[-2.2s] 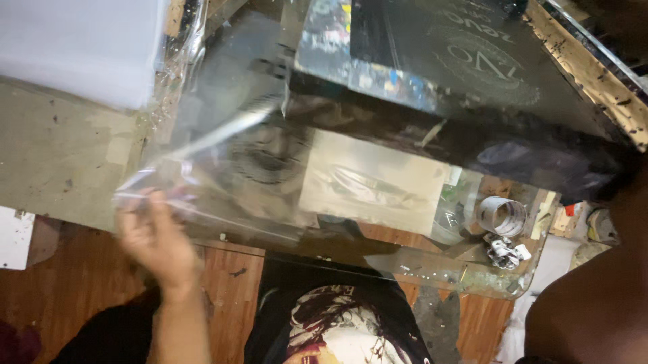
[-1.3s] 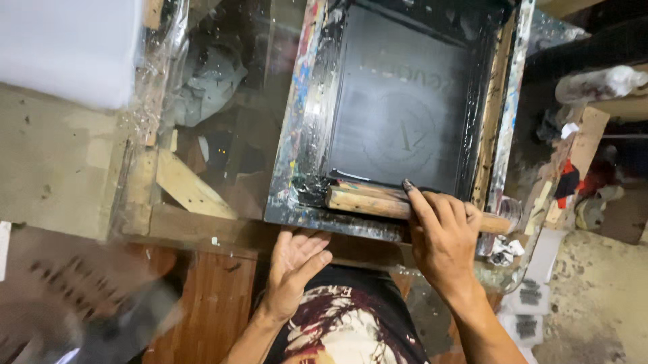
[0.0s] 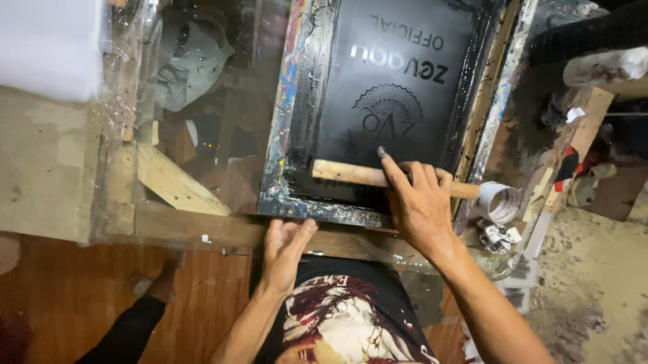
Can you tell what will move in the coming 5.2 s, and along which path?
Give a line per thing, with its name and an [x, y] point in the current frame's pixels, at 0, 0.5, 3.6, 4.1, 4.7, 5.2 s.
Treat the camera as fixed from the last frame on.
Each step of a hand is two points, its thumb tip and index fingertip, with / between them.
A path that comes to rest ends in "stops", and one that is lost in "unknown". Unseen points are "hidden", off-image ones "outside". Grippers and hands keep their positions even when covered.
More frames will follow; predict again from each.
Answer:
paint-splattered screen printing frame: [395, 91] [394, 97] [437, 89] [400, 83] [387, 90] [396, 94]
wooden squeegee: [395, 179] [400, 143] [537, 182] [428, 194] outside [418, 86]
clear plastic bag with logo: hidden hidden [177, 130] [53, 305] hidden hidden
left hand: [311, 230]/[301, 223] [312, 224]/[306, 219] [156, 256]/[81, 258] [319, 258]/[300, 241] [311, 240]/[300, 222] [312, 238]/[294, 232]
right hand: [394, 191]/[385, 156] [393, 164]/[385, 134] [556, 228]/[647, 190] [444, 219]/[440, 187] outside [413, 102]/[406, 67]

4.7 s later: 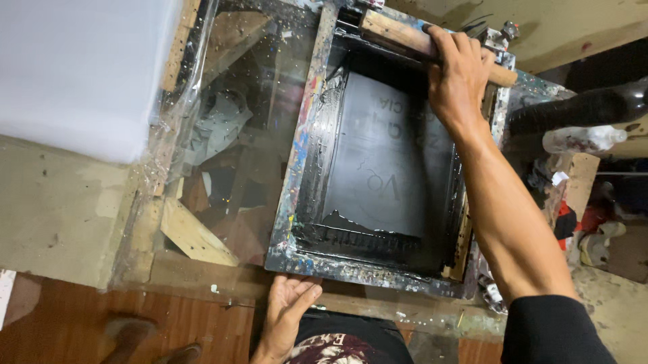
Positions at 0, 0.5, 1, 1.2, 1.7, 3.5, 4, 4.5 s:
paint-splattered screen printing frame: [388, 157] [395, 161] [393, 154] [394, 155] [387, 157] [456, 118] [459, 125] [463, 135]
wooden squeegee: [437, 49] [414, 156] [397, 231] [398, 212] [423, 89] hidden hidden hidden
clear plastic bag with logo: hidden hidden hidden hidden hidden [377, 209] [373, 208] [324, 220]
left hand: [317, 294]/[308, 275] [318, 292]/[302, 285] [317, 273]/[307, 265] [318, 275]/[308, 268] [318, 275]/[317, 274] [325, 276]/[313, 253] [333, 256]/[320, 249] [251, 262]/[258, 252]
right hand: [435, 78]/[429, 37] [411, 169]/[403, 140] [388, 244]/[381, 224] [390, 228]/[384, 207] [410, 113]/[415, 81] [623, 188]/[620, 164] unknown

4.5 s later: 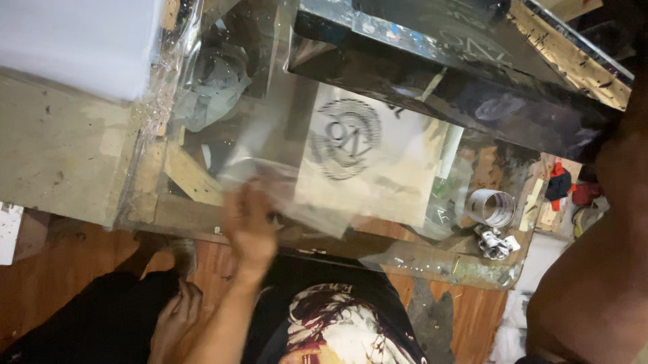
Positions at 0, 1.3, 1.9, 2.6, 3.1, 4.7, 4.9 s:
paint-splattered screen printing frame: [461, 66] [396, 98] [395, 102] [394, 104] [383, 104] hidden [454, 55]
wooden squeegee: hidden [412, 133] [411, 115] [403, 121] [443, 16] hidden hidden
clear plastic bag with logo: [324, 147] [79, 278] hidden hidden hidden hidden hidden
left hand: [253, 193]/[260, 186] [329, 241]/[312, 233] [315, 220]/[309, 223] [317, 219]/[321, 225] [317, 218]/[317, 224] [327, 206]/[307, 178] [317, 206]/[299, 179]
right hand: [597, 108]/[618, 62] [412, 146]/[403, 115] [415, 138]/[406, 102] [396, 139]/[393, 107] [421, 39]/[426, 10] unknown

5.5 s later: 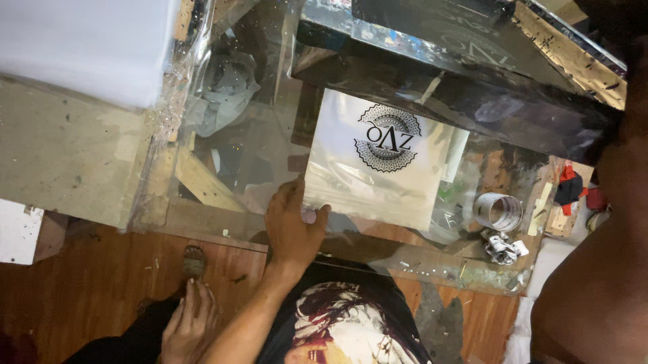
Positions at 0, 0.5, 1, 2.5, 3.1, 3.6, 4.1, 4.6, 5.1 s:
paint-splattered screen printing frame: [461, 66] [460, 61] [457, 55] [397, 105] [400, 106] [402, 110] [397, 110] [402, 103] [444, 63]
wooden squeegee: hidden hidden outside [445, 5] [410, 168] [406, 168] [428, 38] [433, 106] [578, 55]
clear plastic bag with logo: [380, 154] [382, 153] [354, 155] hidden hidden hidden hidden hidden hidden
left hand: [325, 214]/[308, 184] [333, 200]/[325, 187] [280, 199]/[278, 178] [329, 240]/[307, 240] [326, 233]/[311, 227] [325, 226]/[314, 221] [326, 225]/[322, 239] [333, 237]/[299, 242] [339, 202]/[318, 164]
right hand: [597, 106]/[645, 54] [633, 79]/[618, 59] [641, 61]/outside [440, 36]/outside [405, 181]/[396, 158] [397, 184]/[393, 155] [417, 70]/[420, 23] [439, 122]/[435, 95] [594, 95]/outside

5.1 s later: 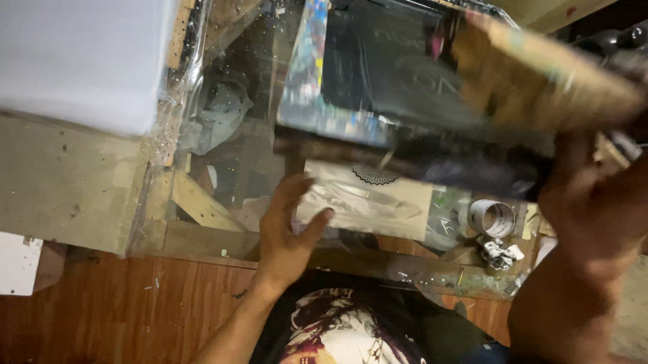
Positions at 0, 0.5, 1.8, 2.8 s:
paint-splattered screen printing frame: [420, 86] [446, 80] hidden [390, 123]
wooden squeegee: [542, 76] hidden hidden [405, 217]
clear plastic bag with logo: [367, 197] [367, 197] [197, 151] [145, 149]
left hand: [329, 221]/[307, 185] [329, 239]/[303, 205] [99, 220]/[85, 198] [327, 259]/[309, 256]
right hand: [560, 112]/[626, 101] [597, 84]/[601, 38] unknown

